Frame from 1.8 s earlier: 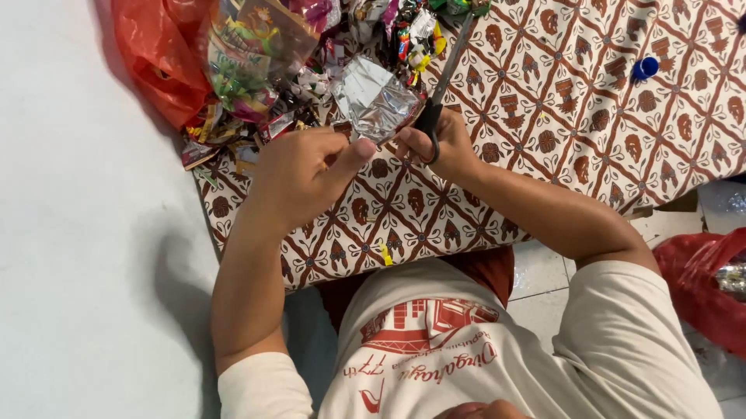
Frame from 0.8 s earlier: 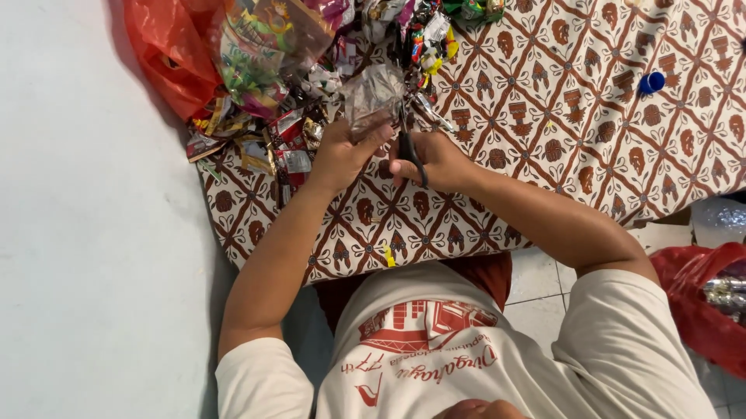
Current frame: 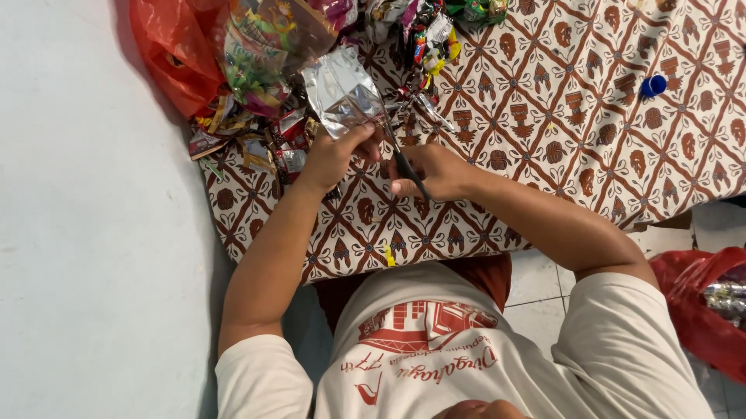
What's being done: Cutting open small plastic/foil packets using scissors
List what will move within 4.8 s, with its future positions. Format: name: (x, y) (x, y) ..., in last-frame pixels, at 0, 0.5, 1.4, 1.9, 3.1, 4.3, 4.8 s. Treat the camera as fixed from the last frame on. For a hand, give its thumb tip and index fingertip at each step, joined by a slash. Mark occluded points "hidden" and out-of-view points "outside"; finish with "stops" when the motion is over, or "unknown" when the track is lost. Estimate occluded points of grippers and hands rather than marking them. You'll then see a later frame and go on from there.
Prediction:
black-handled scissors: (393, 137) (394, 138) (395, 138) (408, 125) (416, 112) (392, 140) (393, 138)
silver foil packet: (343, 92) (346, 90) (353, 95) (375, 104) (376, 105) (350, 89) (356, 90)
left hand: (371, 129)/(378, 139) (371, 119)/(378, 134) (381, 117)/(380, 133) (398, 142)/(395, 132) (382, 144)/(375, 149) (384, 124)/(383, 147) (388, 116)/(382, 145)
right hand: (389, 189)/(397, 182) (386, 188)/(395, 181) (385, 189)/(396, 182) (381, 173)/(399, 175) (390, 161)/(398, 161) (382, 194)/(393, 187) (383, 191)/(395, 183)

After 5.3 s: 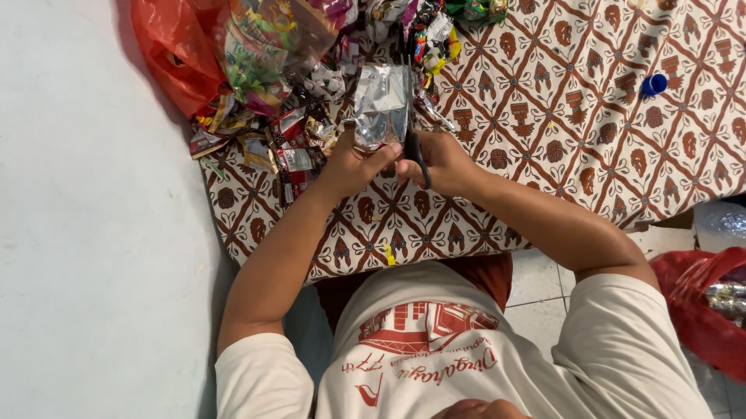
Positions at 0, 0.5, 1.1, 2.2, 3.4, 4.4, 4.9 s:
black-handled scissors: (410, 120) (426, 107) (390, 142) (394, 137) (439, 89) (390, 144) (393, 138)
silver foil packet: (382, 106) (393, 115) (345, 78) (360, 85) (393, 107) (345, 83) (349, 78)
left hand: (403, 143)/(393, 131) (396, 168)/(407, 129) (372, 115)/(382, 145) (387, 123)/(384, 159) (407, 150)/(398, 175) (378, 110)/(381, 150) (371, 119)/(375, 138)
right hand: (385, 168)/(403, 170) (393, 150)/(408, 156) (388, 192)/(397, 188) (384, 187)/(396, 182) (410, 129)/(415, 140) (387, 193)/(397, 188) (388, 190)/(398, 185)

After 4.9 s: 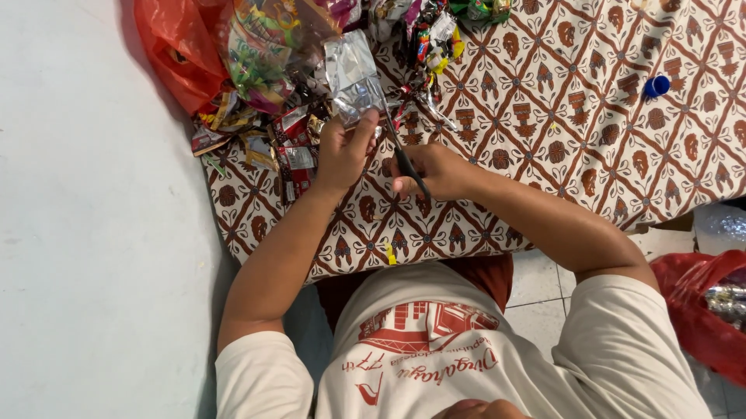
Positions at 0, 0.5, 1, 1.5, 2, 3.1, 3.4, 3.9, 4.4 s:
black-handled scissors: (395, 137) (395, 136) (396, 135) (401, 131) (413, 119) (397, 136) stops
silver foil packet: (352, 77) (362, 79) (364, 82) (375, 87) (391, 99) (353, 77) (352, 76) (363, 77) (368, 82)
left hand: (373, 118)/(377, 137) (379, 119)/(381, 139) (383, 121)/(382, 149) (394, 121)/(384, 154) (405, 135)/(390, 164) (370, 117)/(381, 144) (371, 116)/(378, 131) (376, 120)/(379, 147) (383, 125)/(376, 157)
right hand: (390, 189)/(400, 184) (390, 189)/(400, 184) (389, 186)/(395, 180) (386, 181)/(394, 177) (386, 164)/(400, 167) (390, 185)/(400, 180) (389, 190)/(398, 183) (388, 186)/(397, 179) (385, 185)/(398, 179)

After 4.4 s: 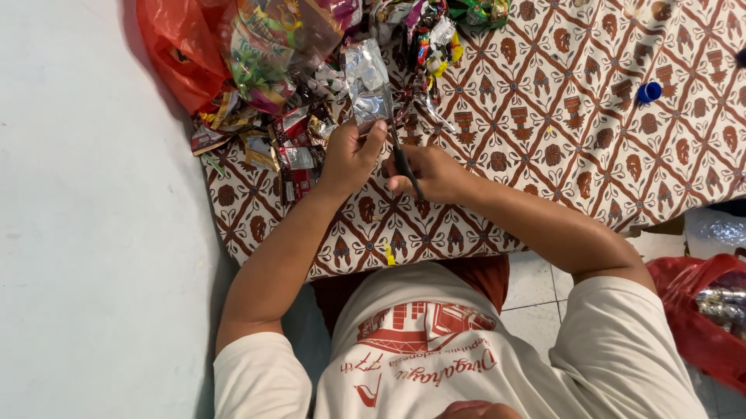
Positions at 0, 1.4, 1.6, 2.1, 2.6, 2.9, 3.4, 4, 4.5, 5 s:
black-handled scissors: (395, 137) (404, 132) (394, 143) (393, 141) (394, 140) (394, 138) (396, 137) (401, 132) (403, 127) (408, 124)
silver foil packet: (368, 84) (354, 80) (352, 80) (360, 82) (366, 84) (370, 86) (374, 91) (383, 99) (386, 101) (393, 109)
left hand: (383, 126)/(376, 158) (372, 115)/(379, 149) (367, 114)/(377, 148) (374, 119)/(374, 161) (381, 122)/(370, 168) (384, 125)/(373, 166) (388, 130)/(377, 165) (393, 138)/(380, 175) (392, 140)/(382, 175) (394, 148)/(389, 180)

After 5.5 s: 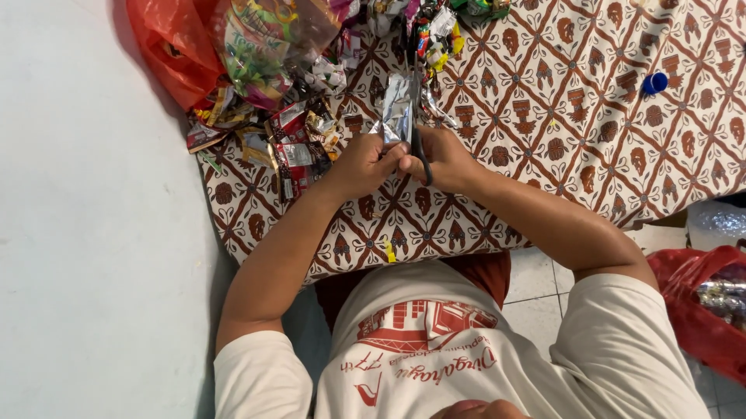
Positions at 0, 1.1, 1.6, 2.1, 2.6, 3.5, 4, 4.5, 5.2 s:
black-handled scissors: (414, 115) (431, 95) (407, 120) (393, 138) (393, 139) (396, 137) (403, 125) (431, 95) (391, 138)
silver foil packet: (397, 112) (406, 113) (367, 109) (350, 81) (355, 82) (366, 86) (386, 100) (409, 121) (351, 88)
left hand: (401, 149)/(395, 177) (410, 154)/(382, 180) (381, 113)/(380, 108) (377, 109)/(379, 132) (381, 111)/(378, 139) (384, 123)/(376, 148) (399, 134)/(385, 160) (408, 160)/(394, 178) (377, 110)/(371, 142)
right hand: (383, 166)/(402, 164) (394, 138)/(411, 148) (388, 164)/(396, 160) (388, 190)/(400, 179) (386, 189)/(401, 180) (388, 186)/(397, 179) (385, 175)/(400, 176) (401, 136)/(414, 149) (386, 186)/(396, 184)

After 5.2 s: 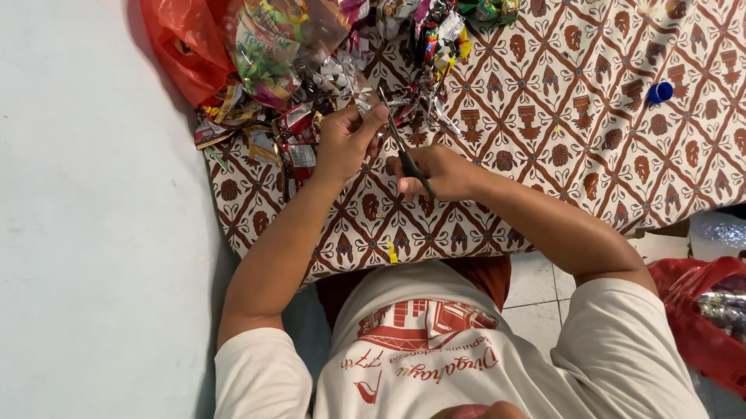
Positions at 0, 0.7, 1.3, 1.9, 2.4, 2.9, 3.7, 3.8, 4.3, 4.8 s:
silver foil packet: (360, 88) (371, 82) (368, 75) (363, 85) (352, 81) (365, 77) (369, 76) (368, 75) (380, 89) (394, 100)
left hand: (385, 111)/(377, 143) (372, 111)/(377, 130) (372, 101)/(376, 131) (389, 110)/(387, 135) (383, 103)/(379, 139) (378, 105)/(380, 147) (385, 106)/(379, 152) (386, 107)/(379, 155) (395, 119)/(374, 161) (402, 131)/(376, 165)

